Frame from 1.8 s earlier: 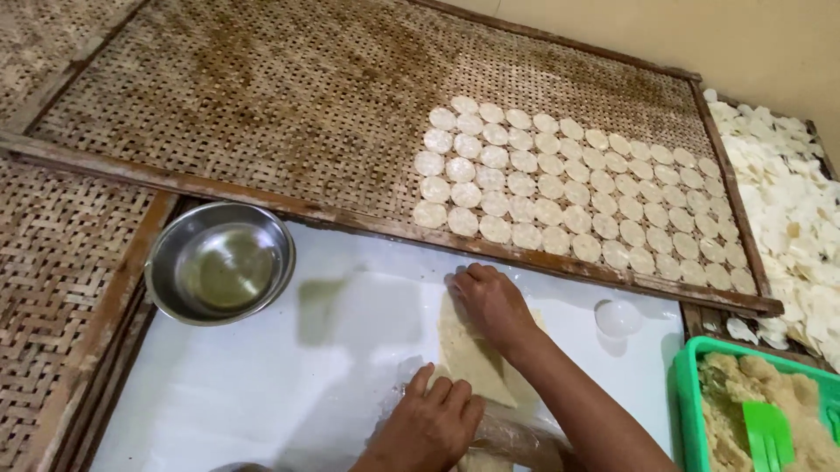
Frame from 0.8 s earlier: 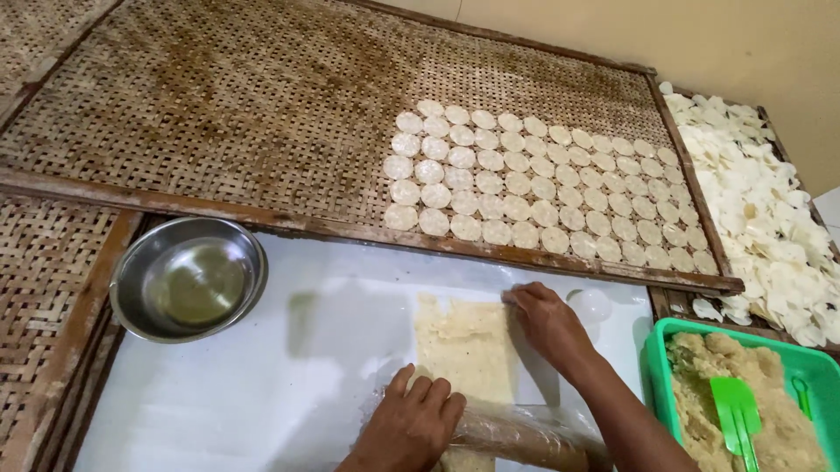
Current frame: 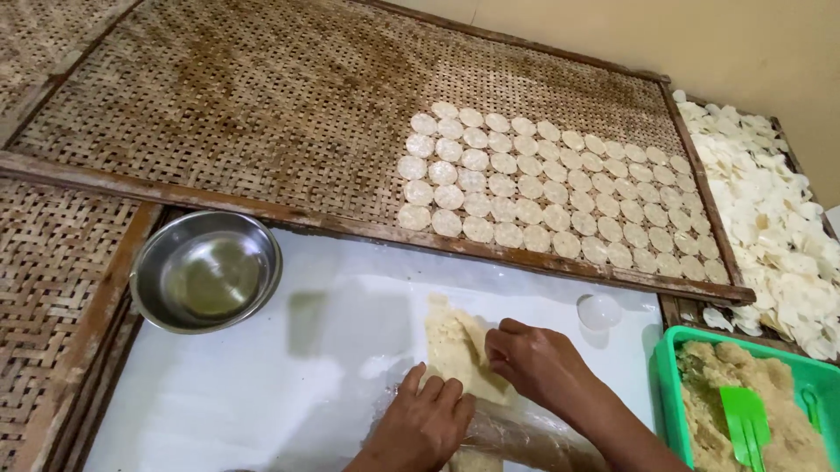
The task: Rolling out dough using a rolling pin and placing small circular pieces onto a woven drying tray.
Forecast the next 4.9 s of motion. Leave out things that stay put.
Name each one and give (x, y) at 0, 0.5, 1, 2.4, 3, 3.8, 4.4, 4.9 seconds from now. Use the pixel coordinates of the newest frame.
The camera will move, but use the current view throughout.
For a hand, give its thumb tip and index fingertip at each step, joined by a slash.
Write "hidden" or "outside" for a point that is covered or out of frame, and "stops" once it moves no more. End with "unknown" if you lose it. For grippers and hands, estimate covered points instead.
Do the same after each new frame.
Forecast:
plastic-wrapped wooden rolling pin: (496, 431) (492, 429) (495, 430) (477, 396) (480, 322) (484, 416) (349, 306) (469, 362)
flattened sheet of pale dough: (470, 376) (469, 376) (474, 384) (478, 432) (478, 382) (484, 445) (472, 425) (487, 453)
left hand: (452, 406)/(459, 403) (457, 401)/(461, 407) (454, 410)/(459, 407) (455, 424)/(445, 357) (451, 266)/(459, 222) (398, 407)/(433, 385) (277, 362)/(277, 301) (374, 374)/(388, 330)
right hand: (495, 366)/(500, 361) (444, 292)/(442, 307) (479, 342)/(488, 332) (508, 426)/(514, 371) (514, 289)/(520, 289) (546, 373)/(537, 346) (506, 366)/(507, 365) (553, 415)/(569, 371)

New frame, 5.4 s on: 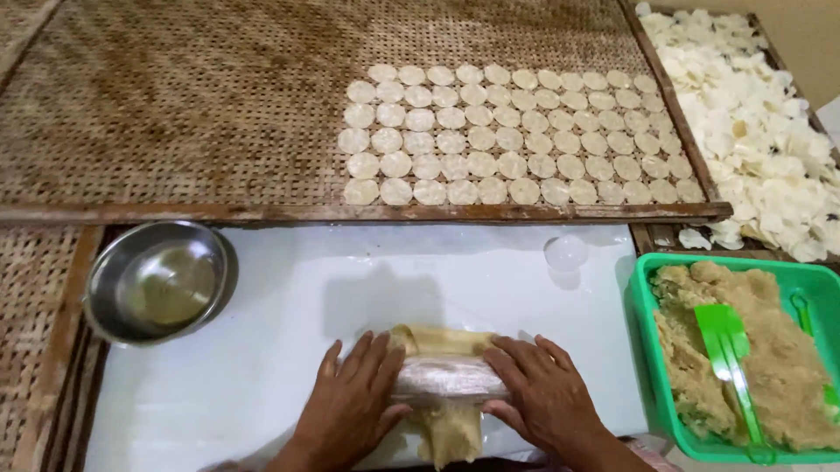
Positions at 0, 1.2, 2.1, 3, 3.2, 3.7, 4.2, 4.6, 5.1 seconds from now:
plastic-wrapped wooden rolling pin: (444, 379) (442, 332) (452, 384) (454, 335) (452, 327) (452, 307) (446, 284) (446, 298) (452, 323)
flattened sheet of pale dough: (449, 409) (452, 377) (455, 372) (457, 362) (457, 358) (455, 356) (450, 339) (450, 350) (457, 370)
left hand: (409, 409)/(400, 352) (401, 317)/(390, 272) (412, 385)/(407, 344) (415, 313)/(414, 262) (411, 297)/(412, 247) (409, 263)/(404, 221) (386, 219)/(396, 177) (391, 260)/(408, 208) (412, 302)/(395, 263)
right hand: (479, 405)/(486, 355) (477, 321)/(478, 278) (487, 412)/(499, 368) (493, 333)/(492, 293) (495, 318)/(487, 286) (498, 278)/(492, 264) (492, 237)/(501, 238) (485, 261)/(481, 257) (494, 299)/(485, 275)

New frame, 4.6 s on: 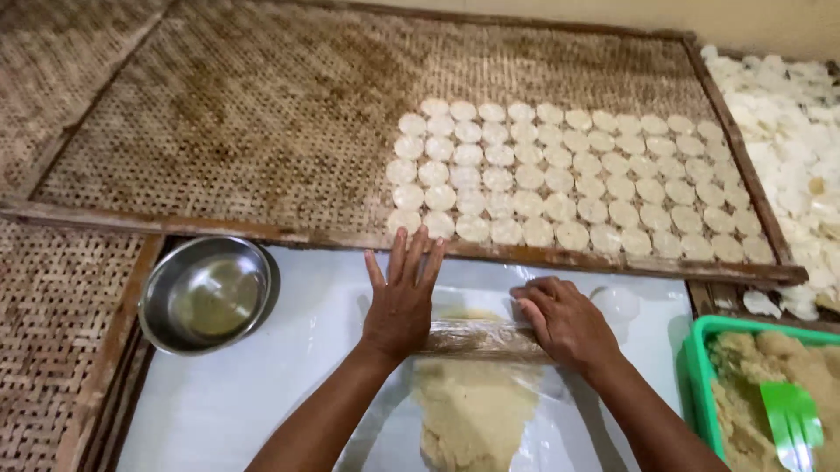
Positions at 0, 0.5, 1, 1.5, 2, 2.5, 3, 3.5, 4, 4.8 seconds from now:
plastic-wrapped wooden rolling pin: (476, 338) (481, 365) (479, 382) (478, 422) (473, 392) (475, 350) (471, 309) (468, 322) (476, 389) (463, 366)
flattened sheet of pale dough: (475, 400) (480, 415) (478, 421) (479, 402) (472, 409) (474, 406) (473, 382) (471, 388) (476, 425) (467, 397)
left hand: (422, 292)/(443, 243) (440, 339)/(426, 295) (432, 366)/(419, 323) (428, 436)/(417, 385) (421, 384)/(403, 339) (420, 322)/(404, 277) (411, 246)/(409, 198) (422, 288)/(423, 239) (435, 416)/(422, 373) (431, 341)/(421, 287)
right hand: (521, 302)/(517, 296) (528, 345)/(520, 315) (531, 370)/(525, 330) (534, 435)/(535, 385) (528, 400)/(532, 350) (529, 336)/(520, 295) (514, 247)/(520, 216) (507, 296)/(507, 253) (521, 422)/(515, 370) (501, 345)/(489, 304)

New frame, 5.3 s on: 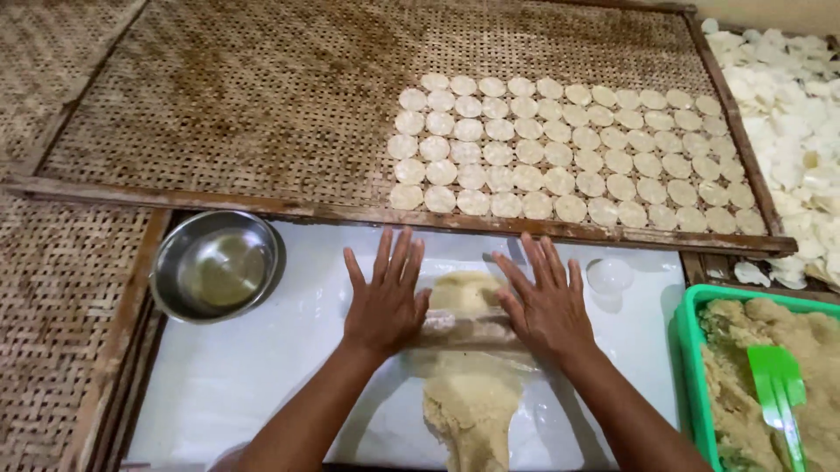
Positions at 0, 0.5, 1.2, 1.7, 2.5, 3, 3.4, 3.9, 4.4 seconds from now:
plastic-wrapped wooden rolling pin: (466, 330) (473, 378) (466, 320) (463, 281) (470, 256) (469, 266) (467, 302) (463, 360) (464, 279)
flattened sheet of pale dough: (470, 374) (479, 363) (468, 357) (466, 330) (473, 317) (472, 327) (467, 345) (467, 341) (466, 322)
left hand: (426, 291)/(420, 241) (422, 396)/(421, 359) (443, 323)/(431, 264) (436, 258)/(443, 219) (432, 209)/(450, 173) (432, 234)/(437, 187) (440, 324)/(422, 278) (449, 374)/(424, 315) (430, 242)/(426, 196)
right hand: (498, 293)/(497, 255) (516, 398)/(509, 346) (496, 321)/(499, 274) (496, 258)/(490, 224) (496, 215)/(499, 179) (498, 234)/(499, 196) (495, 322)/(500, 273) (499, 377)/(512, 327) (501, 243)/(499, 209)

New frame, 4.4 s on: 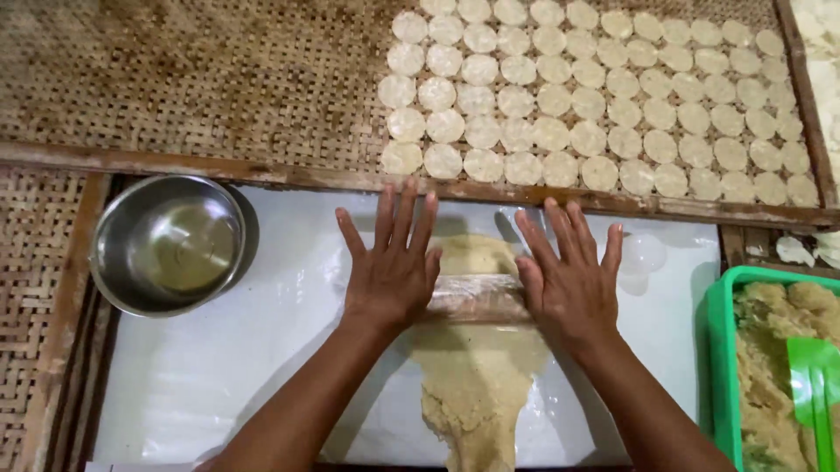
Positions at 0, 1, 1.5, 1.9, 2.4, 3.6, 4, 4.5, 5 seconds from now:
plastic-wrapped wooden rolling pin: (475, 299) (488, 355) (483, 290) (479, 274) (482, 333) (481, 254) (478, 286) (474, 295) (476, 356)
flattened sheet of pale dough: (476, 351) (481, 386) (479, 354) (479, 355) (475, 365) (475, 360) (475, 363) (475, 353) (473, 373)
left hand: (436, 251)/(432, 197) (440, 370)/(432, 338) (460, 269)/(447, 208) (449, 208)/(446, 162) (433, 355)/(426, 311) (441, 281)/(440, 230) (453, 261)/(455, 216) (461, 261)/(437, 202) (449, 376)/(426, 326)
right hand: (521, 258)/(521, 216) (536, 381)/(537, 336) (521, 267)/(529, 222) (519, 220)/(530, 180) (534, 352)/(519, 307) (507, 291)/(526, 235) (517, 270)/(521, 228) (497, 260)/(502, 210) (504, 363)/(518, 310)

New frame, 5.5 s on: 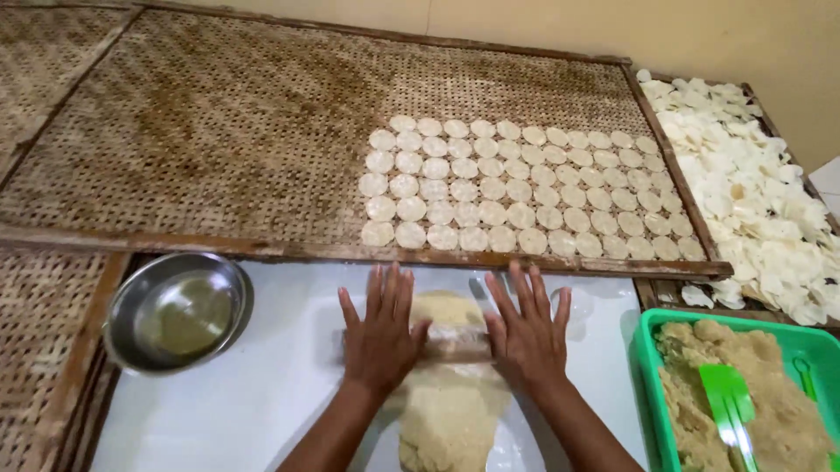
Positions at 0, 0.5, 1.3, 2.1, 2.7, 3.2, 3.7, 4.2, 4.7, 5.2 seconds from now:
plastic-wrapped wooden rolling pin: (453, 346) (452, 298) (453, 373) (446, 282) (450, 311) (454, 297) (448, 337) (457, 359) (453, 370) (452, 388)
flattened sheet of pale dough: (451, 389) (450, 371) (447, 399) (445, 377) (449, 395) (452, 381) (454, 400) (453, 415) (452, 411) (452, 420)
left hand: (427, 320)/(408, 273) (428, 231)/(413, 192) (420, 396)/(410, 357) (415, 300)/(412, 265) (415, 343)/(417, 307) (429, 271)/(416, 224) (433, 340)/(415, 304) (432, 368)/(422, 320) (423, 319)/(410, 274) (420, 347)/(409, 307)
right hand: (490, 314)/(490, 275) (477, 241)/(486, 209) (484, 389)/(489, 341) (474, 304)/(477, 264) (476, 354)/(488, 306) (481, 265)/(487, 232) (491, 333)/(496, 291) (494, 376)/(498, 334) (485, 326)/(485, 289) (491, 354)/(484, 316)

